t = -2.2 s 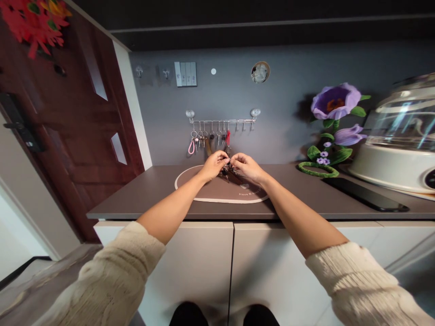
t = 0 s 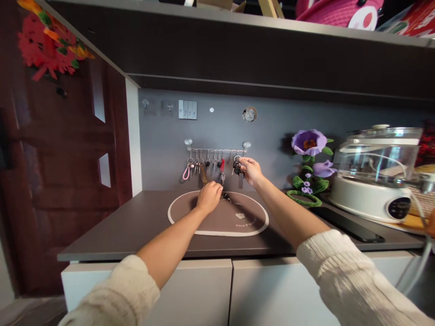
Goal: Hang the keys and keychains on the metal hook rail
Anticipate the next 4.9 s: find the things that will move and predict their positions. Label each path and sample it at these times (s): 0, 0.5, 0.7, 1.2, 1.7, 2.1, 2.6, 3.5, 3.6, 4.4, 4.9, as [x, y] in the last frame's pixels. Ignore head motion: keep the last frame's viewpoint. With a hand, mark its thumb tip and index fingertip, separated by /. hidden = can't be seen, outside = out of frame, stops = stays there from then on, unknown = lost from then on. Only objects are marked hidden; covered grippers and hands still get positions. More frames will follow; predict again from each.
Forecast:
left hand: [221, 187]/[222, 191] [222, 188]/[222, 192] [222, 188]/[222, 192] [221, 187]/[221, 191] [218, 187]/[219, 190] [218, 189]/[218, 192] [219, 192]/[219, 193] [222, 194]/[222, 194] [223, 194]/[223, 193] [218, 188]/[221, 187] [215, 181]/[216, 182]
right hand: [238, 158]/[240, 159] [234, 158]/[235, 158] [233, 159]/[234, 159] [231, 161]/[233, 163] [234, 170]/[237, 168] [228, 191]/[229, 189] [227, 202]/[232, 199] [227, 186]/[231, 187] [226, 184]/[230, 185] [229, 179]/[231, 181] [226, 187]/[228, 187]

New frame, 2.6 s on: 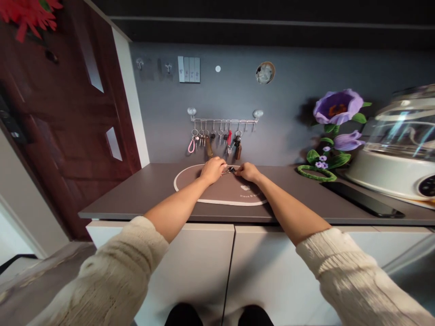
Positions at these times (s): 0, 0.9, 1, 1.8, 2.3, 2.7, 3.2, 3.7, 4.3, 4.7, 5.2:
bunch of black and silver keys: [232, 169] [233, 168] [233, 166] [232, 162] [228, 164] [225, 163] [226, 163] [227, 165] [233, 158] [243, 148] [249, 139]
left hand: [225, 165]/[226, 167] [228, 167]/[228, 167] [230, 167]/[230, 166] [225, 161]/[228, 160] [221, 153]/[222, 155] [221, 151]/[222, 153] [224, 153]/[224, 154] [227, 155]/[227, 156] [223, 156]/[224, 158] [222, 158]/[224, 162] [223, 159]/[225, 163]
right hand: [234, 175]/[239, 172] [234, 159]/[238, 160] [234, 157]/[238, 158] [237, 151]/[239, 153] [233, 160]/[236, 160] [228, 166]/[230, 165] [230, 157]/[230, 157] [230, 157]/[231, 158] [236, 151]/[239, 153] [245, 138]/[249, 142] [251, 130]/[253, 130]

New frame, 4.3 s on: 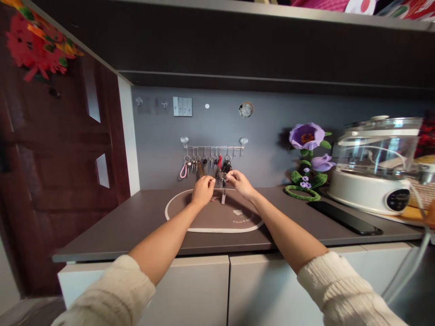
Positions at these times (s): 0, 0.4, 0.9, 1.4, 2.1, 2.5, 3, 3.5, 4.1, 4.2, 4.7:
bunch of black and silver keys: [223, 183] [232, 173] [237, 163] [235, 164] stops
left hand: [213, 180]/[215, 182] [213, 182]/[214, 186] [214, 184]/[215, 187] [213, 183]/[215, 187] [213, 183]/[214, 187] [209, 182]/[210, 185] [204, 187]/[206, 186] [206, 196]/[209, 196] [206, 191]/[208, 191] [206, 189]/[208, 190] [207, 182]/[210, 183]
right hand: [225, 176]/[229, 177] [232, 163]/[236, 166] [238, 155]/[239, 155] [237, 156]/[237, 156] [235, 160]/[236, 161] [236, 163]/[237, 160] [227, 176]/[225, 171] [219, 195]/[218, 192] [218, 195]/[217, 193] [217, 195]/[217, 193] [214, 187]/[213, 186]

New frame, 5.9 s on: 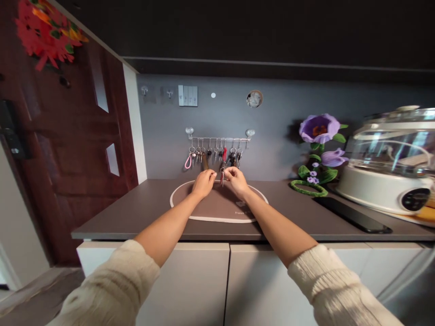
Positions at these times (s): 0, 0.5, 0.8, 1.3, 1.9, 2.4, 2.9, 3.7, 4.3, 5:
small keys with reddish tag: [223, 177] [243, 162] [248, 155] [248, 155] [247, 156] [247, 156] [247, 156] [247, 156] [243, 152] [249, 145]
keychain with pink loop: [188, 161] [188, 161] [188, 161] [188, 161] [188, 161] [188, 161] [188, 161] [189, 157] [198, 156] [193, 141]
keys with tan brown fob: [205, 161] [205, 161] [205, 161] [205, 161] [205, 161] [205, 161] [205, 161] [205, 161] [212, 160] [206, 146]
small bunch of silver keys: [198, 158] [198, 158] [198, 158] [198, 158] [198, 158] [198, 158] [198, 158] [198, 158] [206, 155] [200, 143]
left hand: [215, 174]/[216, 176] [219, 182]/[219, 187] [221, 184]/[221, 189] [221, 185]/[221, 189] [220, 185]/[221, 188] [219, 175]/[212, 150] [205, 208]/[190, 172] [200, 159]/[187, 151] [212, 151]/[201, 151] [205, 135]/[195, 137]
right hand: [224, 171]/[225, 173] [244, 155]/[245, 157] [250, 150]/[251, 149] [249, 150]/[249, 150] [250, 159]/[251, 160] [237, 166]/[242, 151] [234, 204]/[241, 173] [240, 159]/[254, 152] [229, 151]/[245, 150] [240, 144]/[249, 143]

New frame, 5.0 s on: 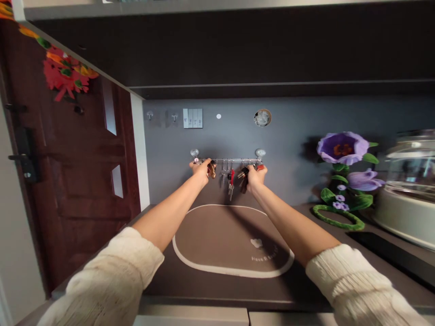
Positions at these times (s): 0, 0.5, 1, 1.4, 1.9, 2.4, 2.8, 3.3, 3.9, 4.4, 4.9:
key bunch with dark brown strap: [244, 179] [256, 208] [253, 231] stops
bunch of black and silver keys: [250, 172] [245, 201] [235, 222] [235, 222] [235, 222] hidden hidden hidden hidden hidden hidden
small keys with reddish tag: [260, 168] [242, 192] hidden hidden hidden hidden hidden hidden hidden hidden hidden
keychain with pink loop: [197, 163] [211, 195] [218, 227] [216, 227] [213, 226] [200, 240] [204, 261] stops
keys with tan brown fob: [211, 170] [214, 212] hidden hidden hidden hidden hidden hidden [201, 235] stops
keys with bright red fob: [232, 177] [232, 177] [233, 177] [232, 175] [227, 189] [226, 225] [236, 229] [236, 229] hidden hidden hidden
small bunch of silver keys: [205, 166] [213, 191] hidden hidden hidden hidden hidden hidden hidden hidden hidden
black-headed key with silver keys: [228, 177] [228, 177] [228, 177] [227, 177] [223, 193] hidden hidden hidden hidden hidden hidden
left hand: [210, 158]/[200, 160] [221, 200]/[216, 188] [225, 238]/[226, 216] unknown
right hand: [249, 165]/[259, 163] [238, 198]/[237, 189] [220, 182]/[233, 175] [226, 173]/[226, 176] [222, 196]/[225, 198] [226, 230]/[228, 230] [250, 202]/[258, 231] [256, 205]/[261, 235] [221, 196]/[222, 195] [226, 207]/[222, 205] [225, 209]/[222, 207]

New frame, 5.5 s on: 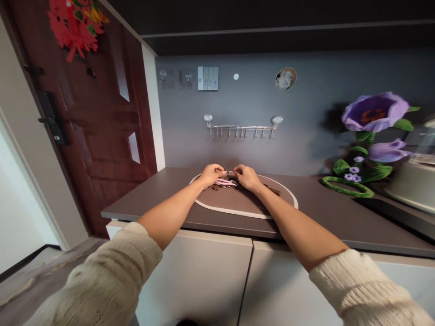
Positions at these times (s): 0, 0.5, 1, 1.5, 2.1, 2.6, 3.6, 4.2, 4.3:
keys with tan brown fob: [215, 187] [225, 175] [225, 175] [225, 174] [229, 175] [228, 174] [216, 161] [205, 144] [204, 144]
left hand: [227, 173]/[225, 173] [227, 169]/[225, 169] [226, 168]/[224, 168] [225, 167]/[224, 167] [227, 163]/[228, 165] [230, 166]/[229, 168] [215, 149]/[216, 153] [201, 155]/[203, 161] [201, 155]/[203, 161]
right hand: [236, 173]/[232, 173] [233, 172]/[230, 170] [232, 171]/[230, 173] [233, 167]/[232, 169] [235, 161]/[233, 165] [232, 163]/[233, 166] [224, 147]/[227, 150] [212, 133]/[212, 137] [211, 132]/[210, 137]

